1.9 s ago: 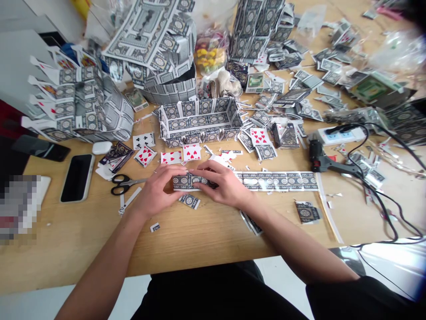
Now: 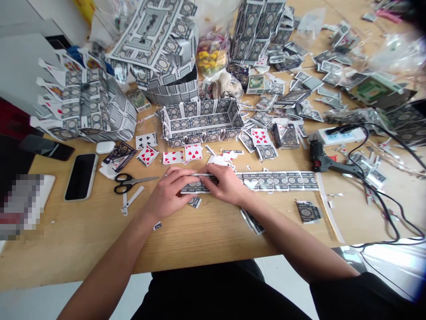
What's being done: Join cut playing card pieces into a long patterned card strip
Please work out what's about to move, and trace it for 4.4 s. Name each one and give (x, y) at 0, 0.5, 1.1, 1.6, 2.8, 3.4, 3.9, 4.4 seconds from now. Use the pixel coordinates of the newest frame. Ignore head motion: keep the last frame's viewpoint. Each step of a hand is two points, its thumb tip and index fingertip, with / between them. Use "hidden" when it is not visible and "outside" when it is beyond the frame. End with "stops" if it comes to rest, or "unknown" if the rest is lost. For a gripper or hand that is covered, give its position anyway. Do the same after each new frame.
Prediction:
square patterned card sleeve: (187, 187) (188, 181) (189, 181) (190, 183) (188, 181) (188, 180) (186, 179) (178, 182)
left hand: (195, 191)/(200, 181) (183, 177)/(183, 179) (185, 178)/(187, 175) (192, 194)/(191, 172) (192, 195)/(190, 169) (183, 182)/(184, 175) (181, 179)/(177, 184) (195, 185)/(187, 181)
right hand: (201, 178)/(199, 178) (202, 175)/(202, 177) (201, 176)/(202, 178) (201, 177)/(201, 180) (204, 178)/(206, 180) (204, 179)/(205, 180) (197, 191)/(195, 170) (192, 198)/(186, 175)

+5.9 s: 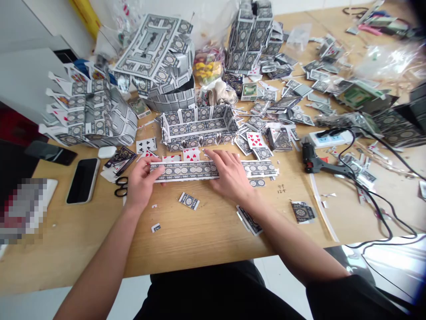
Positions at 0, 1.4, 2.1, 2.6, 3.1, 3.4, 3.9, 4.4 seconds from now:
long patterned card strip: (223, 169) (248, 174) (252, 173) stops
patterned playing card: (170, 172) (185, 180) (182, 180) (196, 174) (196, 173) (197, 176) (198, 186) (198, 186)
square patterned card sleeve: (158, 172) (173, 183) (168, 181) (168, 181) (175, 184) stops
cut red hearts card piece: (171, 159) (171, 159) (171, 159) (171, 159) (171, 159) (169, 165) (166, 174) (162, 168)
cut red hearts card piece: (191, 155) (191, 155) (191, 155) (191, 155) (191, 155) (192, 162) (194, 162) (188, 174)
left hand: (166, 167)/(161, 163) (184, 189)/(182, 172) (178, 188)/(176, 171) (177, 188)/(175, 171) (175, 178)/(175, 168) (168, 171)/(169, 161) (165, 171)/(169, 165) (164, 170)/(163, 173)
right hand: (213, 176)/(203, 151) (188, 199)/(184, 167) (192, 191)/(189, 174) (206, 166)/(204, 171) (201, 170)/(198, 161) (197, 175)/(193, 168) (203, 168)/(199, 166) (209, 177)/(192, 168)

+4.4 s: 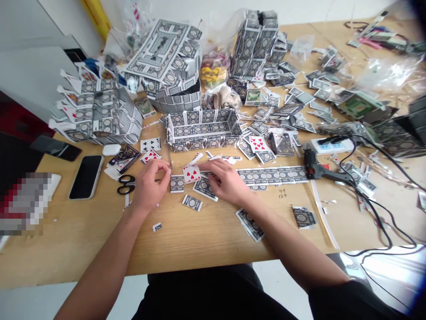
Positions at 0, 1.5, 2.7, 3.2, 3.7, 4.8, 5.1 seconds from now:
cut red hearts card piece: (166, 167) (172, 159) (188, 172) (189, 177) (189, 180) hidden hidden
cut red hearts card piece: (192, 174) (198, 164) (195, 171) (195, 175) (194, 178) (191, 193) (189, 194)
left hand: (168, 169)/(167, 172) (171, 170)/(172, 169) (181, 181)/(187, 181) (181, 181)/(186, 185) (185, 188)/(188, 181) (190, 188)/(188, 177) (190, 184)/(189, 177)
right hand: (212, 178)/(195, 169) (210, 170)/(202, 166) (198, 181)/(198, 178) (197, 180)/(198, 179) (196, 179)/(208, 175) (197, 188)/(197, 176) (196, 186)/(199, 180)

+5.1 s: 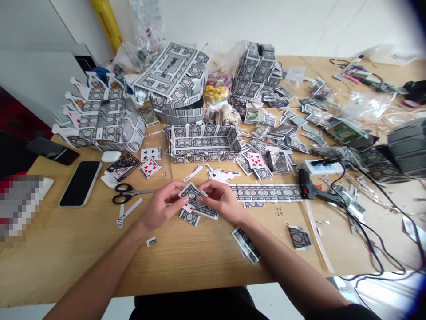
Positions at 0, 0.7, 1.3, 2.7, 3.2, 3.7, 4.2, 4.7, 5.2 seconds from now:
patterned playing card: (199, 201) (199, 205) (203, 216) stops
cut red hearts card piece: hidden hidden (189, 199) (182, 198) (178, 194) (180, 195) (180, 196) (187, 200) (190, 201)
cut red hearts card piece: (188, 208) (192, 203) (196, 198) (195, 196) (194, 200) stops
left hand: (189, 197)/(188, 189) (199, 212)/(198, 188) (193, 204)/(196, 190) (185, 199)/(192, 191) (184, 194)/(187, 188) (186, 197)/(186, 189) (186, 196)/(189, 192) (191, 209)/(196, 188) (196, 214)/(200, 183)
right hand: (196, 200)/(198, 193) (196, 196)/(202, 200) (198, 197)/(206, 204) (201, 196)/(201, 193) (198, 196)/(200, 196) (199, 198)/(199, 197) (196, 199)/(196, 202) stops

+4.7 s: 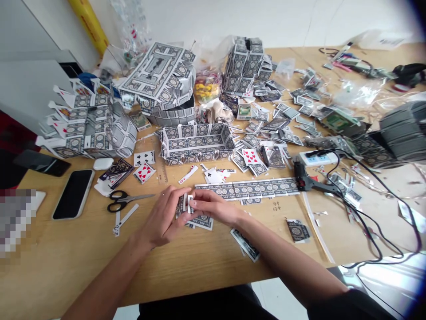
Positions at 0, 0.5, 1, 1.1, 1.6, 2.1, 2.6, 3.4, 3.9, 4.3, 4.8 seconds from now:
left hand: (187, 213)/(191, 191) (192, 217)/(195, 186) (188, 211)/(192, 183) (188, 210)/(193, 185) (195, 220)/(190, 209) (182, 202)/(186, 198) (179, 199)/(189, 195) (183, 205)/(188, 198) (183, 206)/(187, 199) stops
right hand: (190, 204)/(189, 208) (189, 205)/(189, 205) (191, 202)/(192, 200) (190, 203)/(189, 196) (192, 210)/(184, 201) (192, 200)/(184, 197) (186, 212)/(189, 197) (189, 212)/(183, 193) stops

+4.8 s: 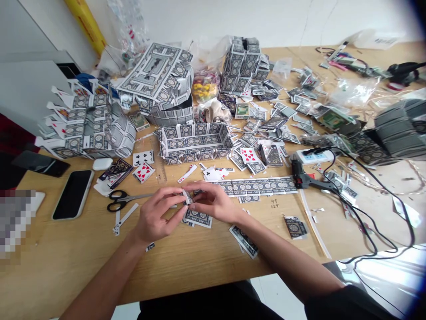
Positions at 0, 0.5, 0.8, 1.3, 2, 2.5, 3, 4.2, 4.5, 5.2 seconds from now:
cut red hearts card piece: (185, 197) (186, 197) (187, 198) (186, 200) (187, 201) (187, 200) (186, 200) (188, 194) (179, 183) (174, 182)
cut red hearts card piece: (188, 198) (189, 198) (190, 198) (190, 201) (190, 201) (190, 200) (189, 200) (190, 194) (181, 183) (176, 182)
left hand: (183, 206)/(186, 200) (183, 205)/(187, 200) (183, 207)/(188, 202) (184, 204)/(189, 201) (183, 202)/(187, 202) (183, 203)/(183, 203) (183, 201)/(184, 199) (185, 201)/(184, 187) (178, 192)/(173, 180) (173, 188)/(169, 176)
right hand: (189, 209)/(182, 190) (190, 209)/(182, 190) (190, 209)/(182, 192) (190, 209)/(181, 196) (189, 212)/(182, 200) (188, 209)/(186, 200) (189, 203)/(189, 201) (192, 191)/(194, 190) (204, 178)/(201, 177) (207, 171)/(216, 174)

